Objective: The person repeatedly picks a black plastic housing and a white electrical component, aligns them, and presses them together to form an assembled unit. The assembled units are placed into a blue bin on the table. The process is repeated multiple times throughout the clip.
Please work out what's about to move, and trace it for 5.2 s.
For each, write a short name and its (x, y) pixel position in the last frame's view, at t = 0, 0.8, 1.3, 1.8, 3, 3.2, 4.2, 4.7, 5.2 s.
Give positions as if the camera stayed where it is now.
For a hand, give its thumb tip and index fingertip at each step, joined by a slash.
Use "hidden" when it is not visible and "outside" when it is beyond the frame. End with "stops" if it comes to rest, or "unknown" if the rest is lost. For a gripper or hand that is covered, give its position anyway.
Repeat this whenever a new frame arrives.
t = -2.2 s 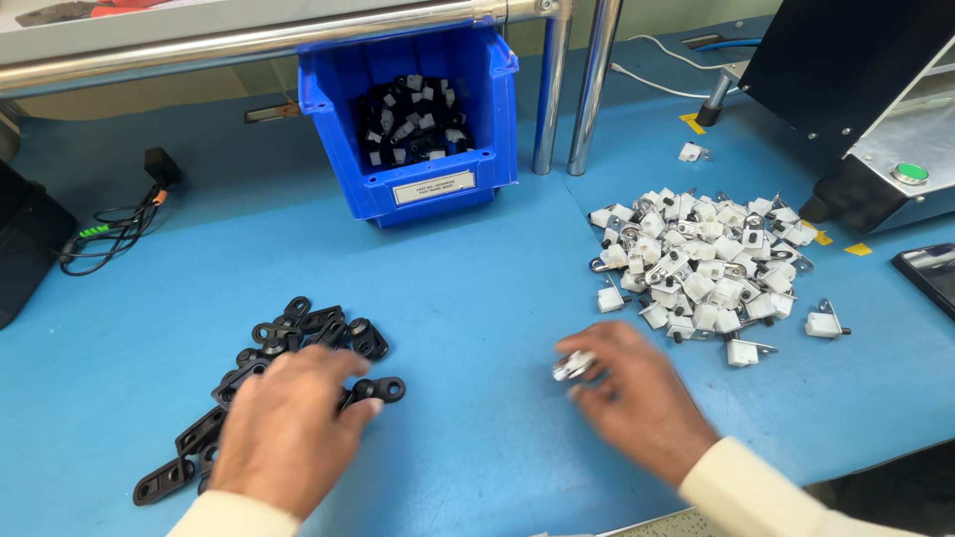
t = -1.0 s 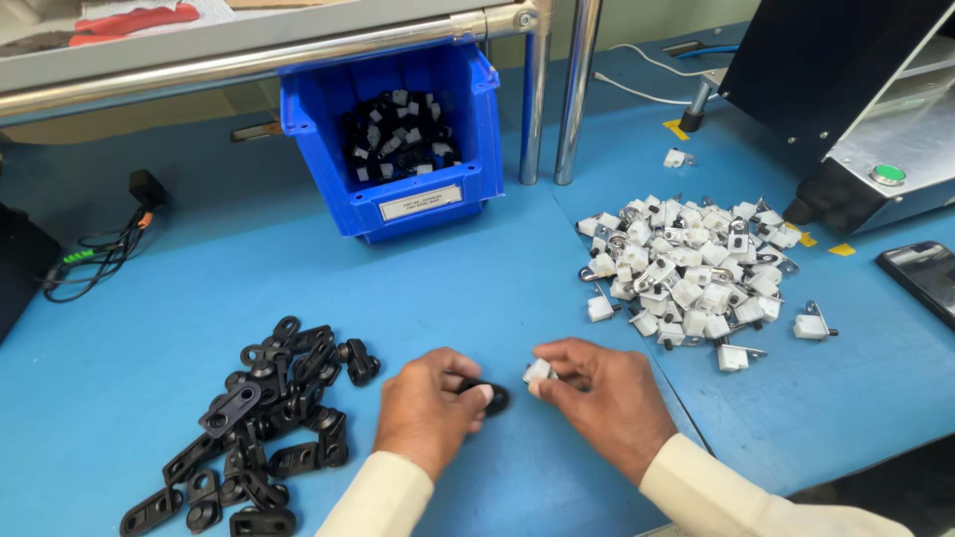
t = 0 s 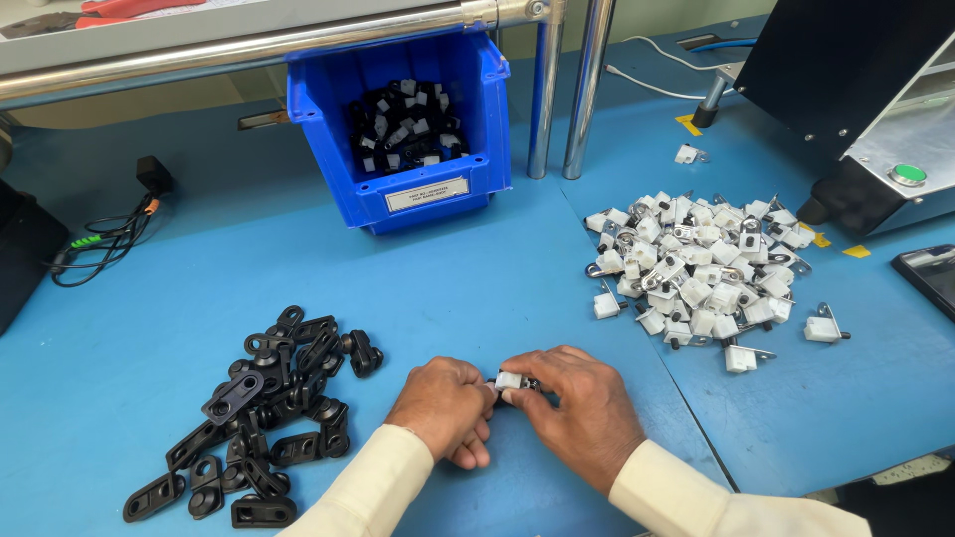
white component with metal tab: (510, 382) (505, 397) (498, 383) (492, 377) (478, 383) (465, 379) (460, 392) (465, 396) (452, 385)
black plastic housing: (498, 391) (491, 398) (493, 392) (499, 400) (481, 409) (471, 399) (469, 399) (470, 403) (458, 392)
left hand: (487, 387)/(487, 414) (483, 389)/(479, 417) (514, 399)/(491, 422) (488, 397)/(486, 417) (477, 395)/(486, 417) (476, 399)/(491, 424) (470, 399)/(461, 381) (468, 405)/(459, 382) (462, 396)/(450, 376)
right hand: (511, 393)/(505, 365) (513, 407)/(501, 384) (507, 391)/(496, 368) (494, 380)/(484, 363) (475, 372)/(475, 377) (469, 375)/(476, 376) (473, 363)/(474, 393) (473, 374)/(476, 398) (467, 385)/(472, 407)

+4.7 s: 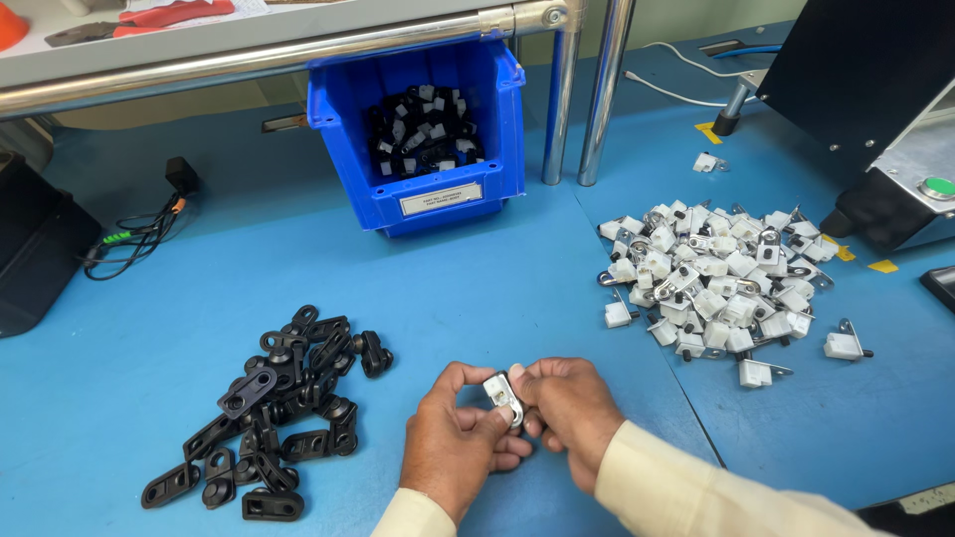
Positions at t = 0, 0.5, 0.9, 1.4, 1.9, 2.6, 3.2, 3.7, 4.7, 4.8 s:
white component with metal tab: (501, 394) (490, 382) (485, 386) (480, 385) (477, 382) (481, 391) (498, 384) (489, 389) (447, 227) (429, 133)
black plastic housing: (507, 401) (496, 389) (490, 392) (485, 391) (482, 388) (483, 388) (499, 382) (491, 387) (447, 233) (429, 138)
left hand: (506, 403)/(496, 380) (501, 393)/(487, 373) (494, 391)/(479, 375) (491, 390)/(470, 380) (491, 383)/(468, 382) (480, 388)/(483, 392) (493, 387)/(500, 403) (493, 384)/(496, 402) (458, 430)/(443, 408) (430, 421)/(425, 409)
right hand: (510, 371)/(513, 397) (505, 383)/(510, 405) (515, 374)/(516, 405) (510, 378)/(513, 403) (500, 376)/(507, 400) (511, 359)/(506, 391) (524, 349)/(510, 384) (519, 387)/(507, 383) (487, 245)/(488, 212) (493, 217)/(497, 197)

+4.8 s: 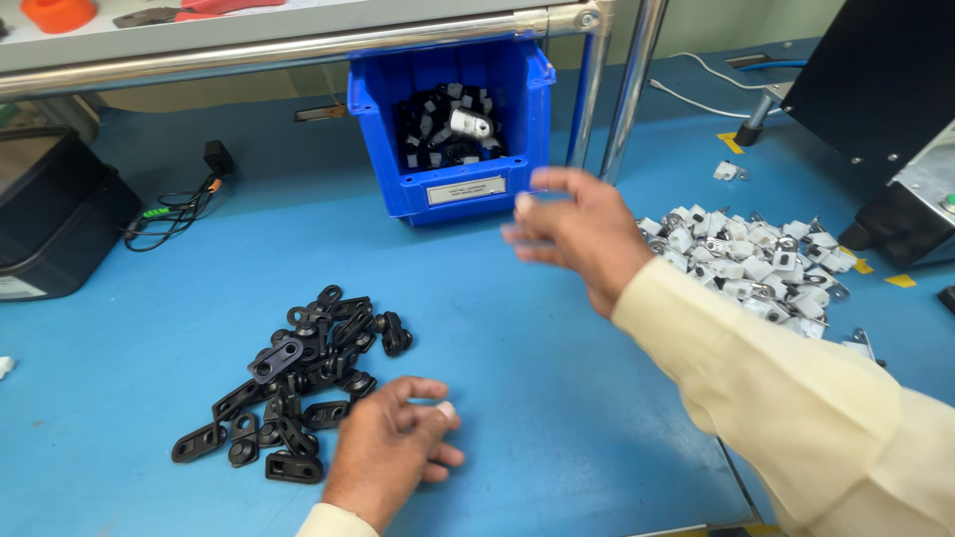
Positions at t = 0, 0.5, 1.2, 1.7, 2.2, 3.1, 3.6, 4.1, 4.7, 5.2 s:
white component with metal tab: hidden (568, 358) (506, 377) (512, 389) (524, 405) (524, 405) (512, 417) (540, 398) (522, 381) (508, 387)
black plastic housing: (391, 331) (390, 332) (459, 373) (480, 377) (477, 370) (465, 408) (470, 401) (471, 405) (502, 400) (500, 407)
black plastic housing: hidden (401, 340) (471, 383) (493, 369) (525, 335) stops
left hand: (454, 406)/(448, 395) (392, 336)/(390, 308) (455, 383)/(449, 336) (480, 379)/(477, 361) (461, 364)/(467, 356) (470, 393)/(463, 370) (465, 404)/(454, 383) (459, 399)/(456, 382) (487, 386)/(476, 394) (495, 400)/(482, 412)
right hand: (528, 209)/(532, 191) (569, 382)/(555, 327) (501, 384)/(490, 346) (482, 415)/(484, 359) (513, 353)/(523, 322) (516, 410)/(542, 395) (513, 433)/(518, 407) (532, 403)/(526, 381) (516, 391)/(521, 367) (506, 399)/(510, 364)

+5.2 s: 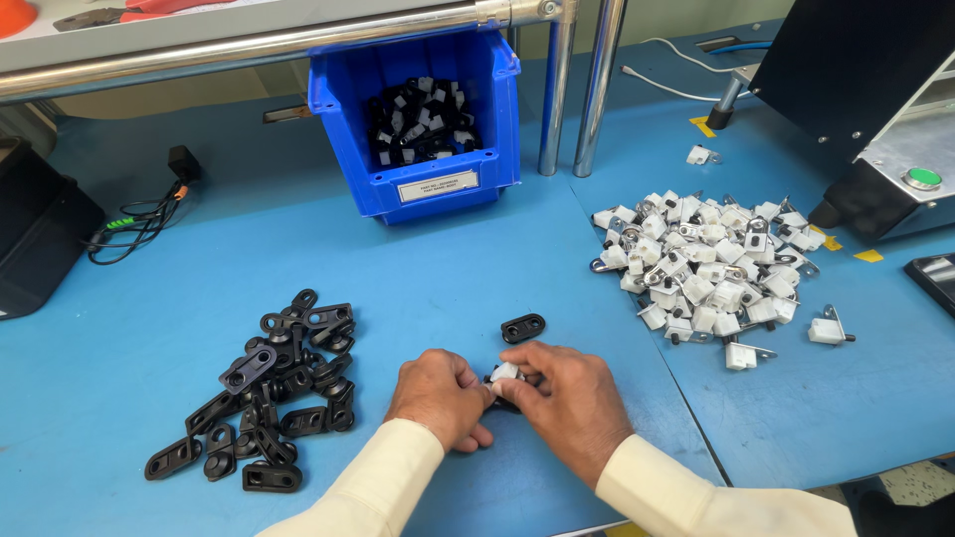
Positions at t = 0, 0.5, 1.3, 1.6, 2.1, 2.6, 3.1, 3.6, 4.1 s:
white component with metal tab: (504, 374) (493, 391) (488, 372) (486, 372) (486, 365) (479, 376) (486, 371) (478, 374) (457, 375)
black plastic housing: (497, 395) (484, 396) (488, 385) (492, 389) (491, 390) (482, 390) (483, 392) (480, 391) (452, 387)
left hand: (491, 389)/(478, 402) (470, 383)/(475, 398) (507, 388)/(471, 412) (496, 392)/(475, 409) (481, 385)/(475, 404) (419, 338)/(421, 353) (491, 380)/(473, 377) (486, 385)/(474, 368) (466, 389)/(454, 363)
right hand: (502, 387)/(505, 351) (496, 403)/(490, 379) (492, 369)/(480, 359) (486, 373)/(478, 359) (483, 367)/(477, 352) (480, 375)/(474, 366) (486, 370)/(488, 363) (476, 369)/(485, 364) (478, 350)/(483, 370)

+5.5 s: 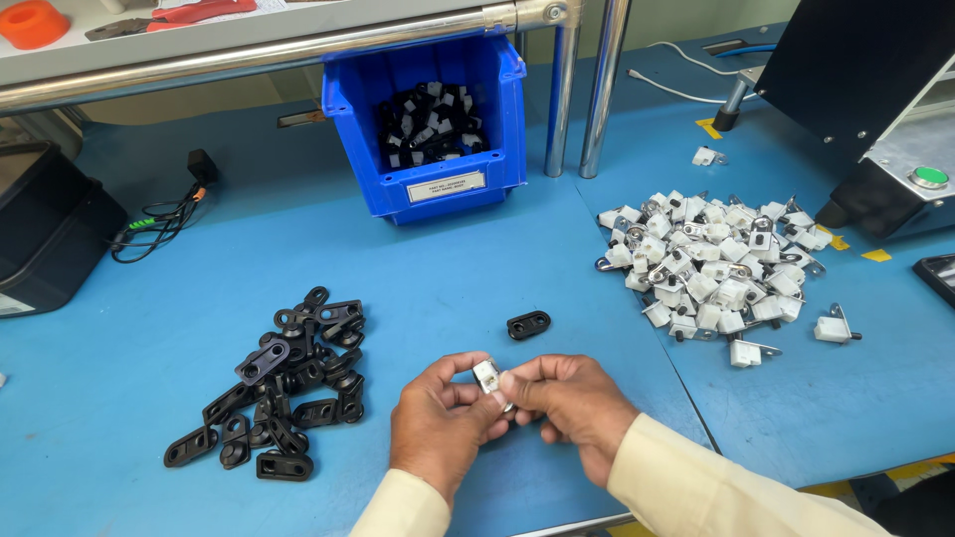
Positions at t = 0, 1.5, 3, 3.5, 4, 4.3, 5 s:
white component with metal tab: (488, 377) (495, 380) (492, 376) (495, 383) (486, 384) (485, 393) (483, 402)
black plastic housing: (494, 386) (496, 383) (488, 380) (492, 385) (480, 388) (476, 395) (471, 402)
left hand: (502, 389)/(487, 359) (476, 372)/(485, 382) (482, 378)/(498, 385) (494, 384)/(506, 387) (492, 385)/(493, 382) (491, 389)/(493, 394) (498, 400)/(485, 398)
right hand: (499, 381)/(505, 393) (512, 352)/(509, 385) (509, 368)/(502, 382) (501, 367)/(501, 383) (505, 359)/(499, 379) (494, 374)/(497, 384) (495, 385)/(494, 388)

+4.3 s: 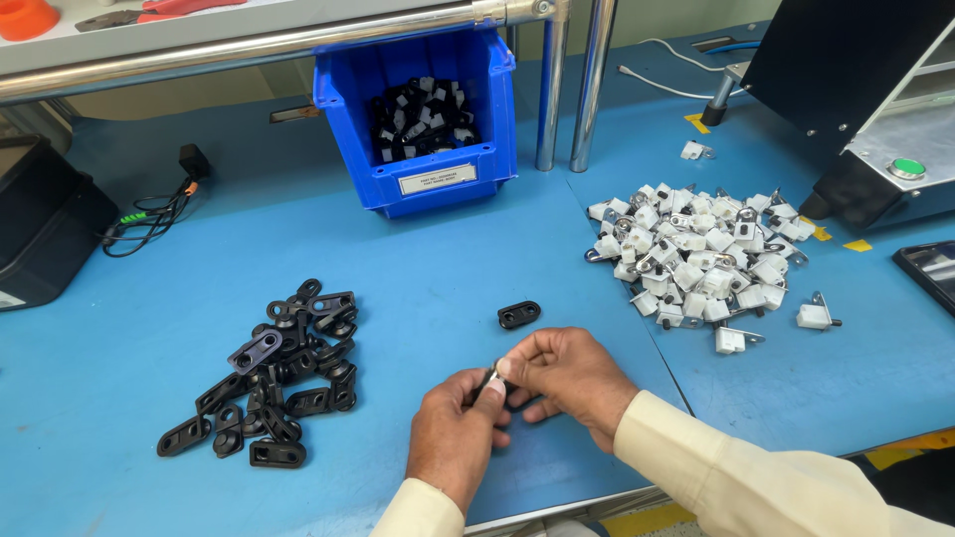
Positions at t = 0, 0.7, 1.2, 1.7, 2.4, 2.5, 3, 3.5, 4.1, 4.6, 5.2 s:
white component with metal tab: (497, 382) (494, 391) (503, 380) (488, 370) (425, 136) (425, 136) hidden hidden hidden hidden hidden
black plastic housing: (488, 383) (484, 391) (492, 381) (482, 376) (429, 135) (429, 135) hidden hidden hidden hidden hidden
black plastic housing: (518, 315) (518, 315) (518, 315) (518, 315) (518, 315) (518, 315) (505, 336) (476, 395) (465, 399) (472, 398) (499, 409)
white component with metal tab: hidden hidden hidden hidden hidden hidden hidden (597, 250) (538, 310) (529, 311) (503, 384)
left hand: (501, 379)/(502, 385) (509, 390)/(495, 388) (504, 388)/(486, 376) (495, 390)/(485, 359) (461, 414)/(454, 393) (447, 411)/(443, 399) (442, 359)/(436, 357) (461, 377)/(461, 375) (465, 387)/(451, 389) (466, 383)/(451, 398) (490, 407)/(471, 414)
right hand: (504, 363)/(507, 374) (505, 375)/(504, 379) (518, 385)/(498, 357) (510, 381)/(502, 366) (495, 208)/(495, 187) (510, 241)/(506, 232) (500, 339)/(499, 333) (596, 259)/(587, 244) (531, 319)/(532, 295) (528, 322)/(526, 294) (504, 398)/(501, 363)

